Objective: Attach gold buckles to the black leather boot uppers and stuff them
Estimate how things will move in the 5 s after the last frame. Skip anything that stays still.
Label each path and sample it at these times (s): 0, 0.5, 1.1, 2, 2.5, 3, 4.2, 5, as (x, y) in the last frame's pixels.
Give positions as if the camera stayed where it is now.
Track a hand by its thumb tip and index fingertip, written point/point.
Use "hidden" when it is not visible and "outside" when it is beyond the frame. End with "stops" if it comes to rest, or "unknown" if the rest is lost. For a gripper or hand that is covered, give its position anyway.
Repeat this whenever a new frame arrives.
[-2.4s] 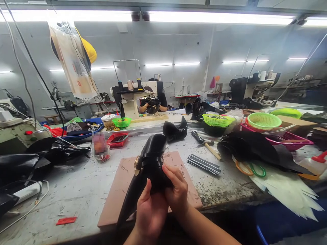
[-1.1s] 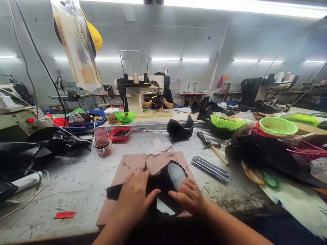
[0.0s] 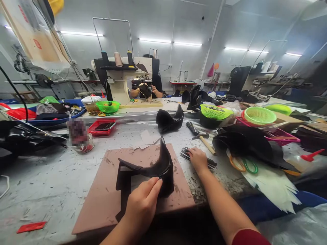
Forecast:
black leather boot upper with gold buckle: (151, 174) (149, 171) (150, 169) (157, 173) (157, 173) (158, 172) (156, 175) (154, 176)
thin black reinforcement strip: (188, 152) (168, 194) (162, 203) (122, 211) (125, 210) (127, 210) (143, 209) (147, 206)
left hand: (155, 188)/(164, 182) (162, 189)/(162, 195) (165, 204)/(159, 213) (113, 219)/(114, 210) (115, 227)/(125, 207) (127, 221)/(128, 207) (144, 225)/(138, 229) (145, 224)/(137, 227)
right hand: (189, 153)/(187, 152) (168, 194)/(168, 195) (165, 209)/(165, 217) (137, 227)/(133, 221) (132, 211)/(137, 214) (133, 210)/(138, 212) (151, 203)/(154, 207) (155, 205)/(160, 208)

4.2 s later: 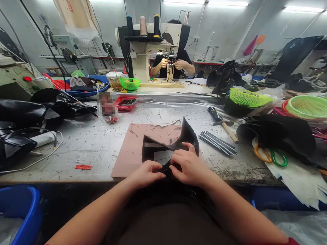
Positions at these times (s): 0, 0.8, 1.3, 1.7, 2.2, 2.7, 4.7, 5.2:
black leather boot upper with gold buckle: (170, 149) (170, 149) (168, 149) (171, 150) (176, 148) (176, 147) (174, 143) (174, 143)
black fabric boot lining: (281, 133) (281, 133) (281, 133) (281, 133) (281, 133) (281, 133) hidden (196, 157)
left hand: (166, 177)/(161, 179) (167, 176)/(160, 177) (167, 177)/(173, 169) (174, 174)/(170, 173) (182, 170)/(183, 171) (189, 167)/(187, 169) unknown
right hand: (173, 163)/(175, 166) (175, 166)/(179, 168) (174, 163)/(177, 164) (190, 155)/(194, 147) (191, 160)/(189, 151) (191, 159)/(188, 150) unknown

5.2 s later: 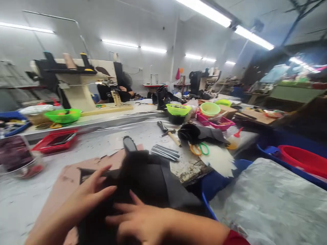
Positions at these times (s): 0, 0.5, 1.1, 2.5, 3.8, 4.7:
black fabric boot lining: (146, 187) outside outside hidden hidden outside
right hand: outside (132, 191)/(133, 195) (140, 194)/(136, 175) outside/(113, 231) (104, 177)/(103, 146) (107, 201)/(110, 191)

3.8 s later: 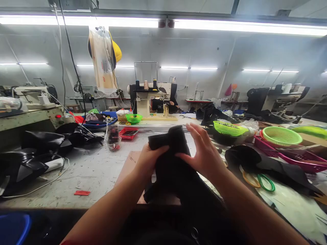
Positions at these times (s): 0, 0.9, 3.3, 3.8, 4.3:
black leather boot upper with gold buckle: (151, 191) (151, 191) (158, 173) (151, 174) (144, 183)
black fabric boot lining: (176, 167) (187, 178) (190, 185) (185, 178) (180, 171)
left hand: (171, 148)/(168, 144) (184, 169)/(180, 159) unknown
right hand: (179, 153)/(181, 134) (183, 166)/(182, 162) (176, 176)/(175, 172) (169, 158)/(168, 149) (166, 173)/(158, 161)

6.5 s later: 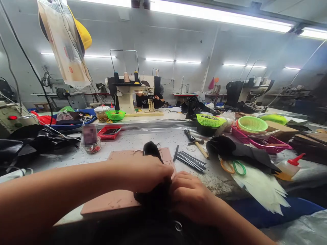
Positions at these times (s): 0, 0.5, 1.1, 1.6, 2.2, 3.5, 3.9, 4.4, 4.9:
black leather boot upper with gold buckle: (153, 182) (150, 184) (148, 180) (147, 182) (143, 186) (157, 189) (156, 199) (166, 200) (164, 197)
black fabric boot lining: (166, 191) (161, 182) (156, 173) (156, 170) (153, 166) (162, 163) (175, 170) (181, 172) (179, 170)
left hand: (154, 179)/(162, 183) (145, 175)/(151, 184) (148, 187)/(150, 176) (147, 176)/(148, 172) (143, 172)/(144, 174) (158, 167)/(155, 173) (164, 171)/(167, 159) (174, 180)/(178, 166) (168, 179)/(176, 155)
right hand: (168, 206)/(173, 204) (170, 200)/(171, 202) (164, 176)/(168, 180) (163, 173)/(165, 175) (153, 186)/(153, 177) (164, 169)/(174, 168) (183, 178)/(187, 177) (186, 181)/(195, 183) (182, 179)/(190, 180)

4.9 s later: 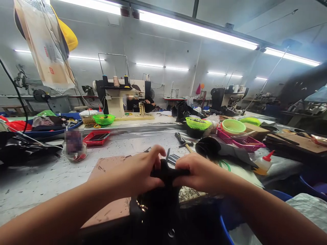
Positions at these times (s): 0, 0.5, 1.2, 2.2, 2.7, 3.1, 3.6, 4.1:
black leather boot upper with gold buckle: (156, 204) (157, 203) (157, 200) (153, 202) (155, 202) (159, 200) (159, 200) (153, 194)
black fabric boot lining: (170, 174) (171, 179) (169, 177) (166, 177) (168, 175) (169, 177) (172, 170) (167, 164)
left hand: (160, 185)/(167, 160) (164, 187)/(160, 187) (157, 190)/(154, 190) (153, 184)/(152, 187) (152, 192)/(150, 191) (153, 180)/(155, 182) (161, 174)/(158, 178) (160, 168)/(159, 171)
right hand: (173, 184)/(181, 184) (174, 193)/(179, 190) (181, 188)/(185, 190) (183, 192)/(182, 190) (179, 192)/(179, 192) (180, 190)/(172, 187) (179, 185)/(173, 183) (169, 180)/(170, 177)

